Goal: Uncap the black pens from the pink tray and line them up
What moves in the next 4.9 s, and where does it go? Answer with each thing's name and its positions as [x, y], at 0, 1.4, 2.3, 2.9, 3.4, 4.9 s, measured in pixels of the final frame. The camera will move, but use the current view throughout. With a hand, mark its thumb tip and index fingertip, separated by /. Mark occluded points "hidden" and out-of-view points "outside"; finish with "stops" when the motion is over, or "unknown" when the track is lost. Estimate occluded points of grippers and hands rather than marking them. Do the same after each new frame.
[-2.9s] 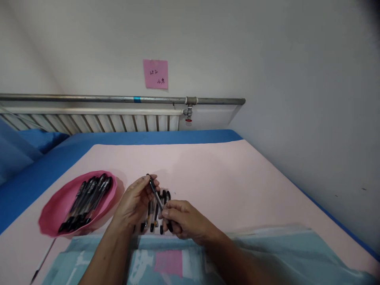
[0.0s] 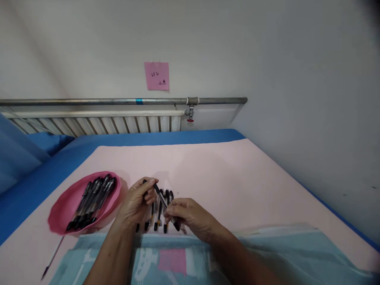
black pen with clear barrel: [167, 207] [186, 205] [178, 214] [173, 213] stops
thin black ink refill: hidden [150, 187] [157, 194] [165, 203] [185, 201] [190, 221]
black and clear pen cap: [145, 186] [133, 185] [138, 187] [145, 190] [152, 188] [150, 189]
left hand: [154, 180]/[156, 180] [141, 174]/[137, 177] [147, 176]/[143, 179] [156, 180]/[152, 183] [165, 181]/[164, 184] [162, 182]/[159, 184]
right hand: [168, 211]/[167, 217] [187, 206]/[186, 206] [180, 212]/[177, 211] [178, 199]/[176, 203] [185, 203]/[180, 205] [195, 221]/[197, 228]

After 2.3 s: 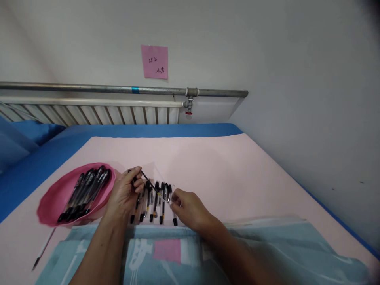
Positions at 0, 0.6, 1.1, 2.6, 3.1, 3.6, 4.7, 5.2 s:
thin black ink refill: [153, 186] [160, 196] [181, 194] [186, 213] [187, 205] [176, 197] [170, 209] [170, 209]
black and clear pen cap: [132, 179] [140, 182] [148, 180] [145, 182] [146, 182] [147, 181] hidden [154, 190]
left hand: [142, 168]/[139, 171] [152, 172]/[147, 175] [161, 174]/[160, 176] [158, 174]/[155, 177] [158, 174]/[156, 176] [158, 175]/[156, 177] [169, 182]/[171, 184] [165, 181]/[169, 183]
right hand: [175, 203]/[172, 203] [174, 191]/[172, 195] [181, 196]/[176, 197] [190, 213]/[192, 219] [190, 204]/[192, 209] [180, 198]/[178, 200] [169, 194]/[165, 193] [177, 192]/[172, 195]

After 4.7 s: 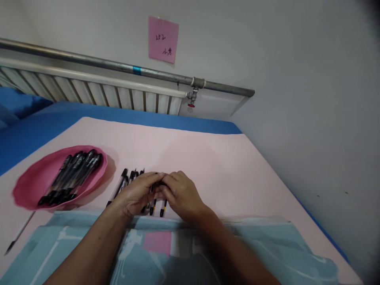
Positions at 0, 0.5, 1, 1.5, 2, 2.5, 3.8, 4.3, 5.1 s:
black and clear pen cap: hidden [149, 181] [157, 182] [129, 173] [134, 172] [147, 179] [178, 179] [177, 186] [172, 186]
left hand: [166, 175]/[167, 177] [162, 173]/[166, 175] [169, 179]/[176, 178] [141, 161]/[144, 161] [146, 163]/[146, 164] [156, 169]/[159, 168] [171, 193]/[172, 195] [170, 193]/[168, 199] [162, 182]/[161, 186]
right hand: [164, 186]/[160, 185] [173, 185]/[167, 188] [178, 173]/[169, 184] [172, 191]/[168, 192] [171, 194]/[167, 194] [170, 192]/[165, 192] [180, 183]/[178, 183] [178, 189]/[177, 184] [175, 190]/[174, 190]

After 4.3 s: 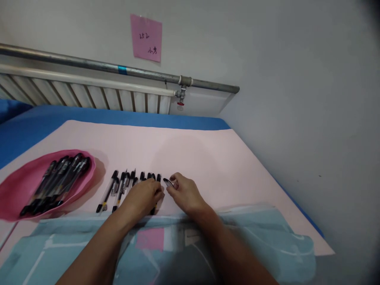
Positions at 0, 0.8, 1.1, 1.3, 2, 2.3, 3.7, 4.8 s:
black pen with clear barrel: hidden hidden hidden hidden [71, 160] [167, 163] [173, 194] [168, 188]
black and clear pen cap: hidden hidden hidden hidden [75, 153] [175, 153] [149, 159] hidden
left hand: [161, 190]/[160, 196] [153, 180]/[152, 185] [148, 175]/[148, 181] [118, 165]/[122, 167] [74, 162]/[74, 166] [168, 162]/[168, 165] [157, 157]/[161, 156] [161, 160]/[165, 162]
right hand: [170, 186]/[169, 181] [167, 187]/[166, 187] [167, 187]/[164, 188] [166, 186]/[163, 188] [167, 182]/[164, 184] [180, 166]/[174, 167] [169, 178]/[163, 185] [166, 186]/[167, 193]

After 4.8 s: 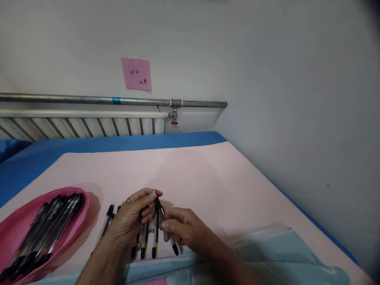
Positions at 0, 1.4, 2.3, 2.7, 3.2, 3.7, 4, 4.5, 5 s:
black pen with clear barrel: [166, 226] [164, 220] [162, 223] [165, 219] [165, 226] [174, 220] [167, 225] stops
thin black ink refill: hidden hidden hidden hidden [139, 198] [138, 199] [141, 201] [154, 212] [174, 221]
black and clear pen cap: hidden [139, 208] [135, 203] [134, 201] [117, 199] [117, 200] [119, 202] [133, 206] [145, 209]
left hand: [156, 193]/[161, 193] [151, 189]/[154, 189] [152, 190]/[155, 191] [141, 185]/[141, 186] [126, 181]/[126, 181] [124, 182]/[124, 181] [127, 182]/[126, 182] [145, 187]/[144, 189] [153, 190]/[157, 191]
right hand: [163, 223]/[165, 232] [164, 219]/[162, 227] [164, 220]/[158, 233] [163, 223]/[166, 225] [162, 231]/[165, 231] [174, 222]/[170, 211] [168, 225]/[167, 218] [169, 216]/[168, 220] [170, 217]/[168, 203]

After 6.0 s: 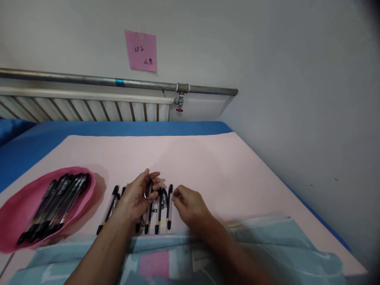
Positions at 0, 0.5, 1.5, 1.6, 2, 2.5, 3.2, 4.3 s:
black pen with clear barrel: [170, 207] [177, 204] [177, 204] [174, 206] [170, 209] [167, 214] stops
thin black ink refill: [168, 208] [168, 208] [178, 197] [178, 197] [173, 204] [170, 207] hidden hidden
black and clear pen cap: [149, 188] [148, 189] [148, 188] [147, 188] [148, 189] [150, 190] [166, 192] [164, 192]
left hand: [151, 171]/[159, 173] [150, 170]/[157, 173] [150, 170]/[157, 173] [151, 171]/[158, 173] [151, 171]/[157, 173] [152, 172]/[159, 174] [165, 176]/[172, 180] [160, 175]/[170, 176]
right hand: [176, 197]/[174, 200] [179, 203]/[174, 201] [180, 202]/[178, 198] [177, 204]/[175, 201] [177, 205]/[175, 204] [175, 196]/[172, 199] [162, 206]/[158, 210] [166, 202]/[168, 199]

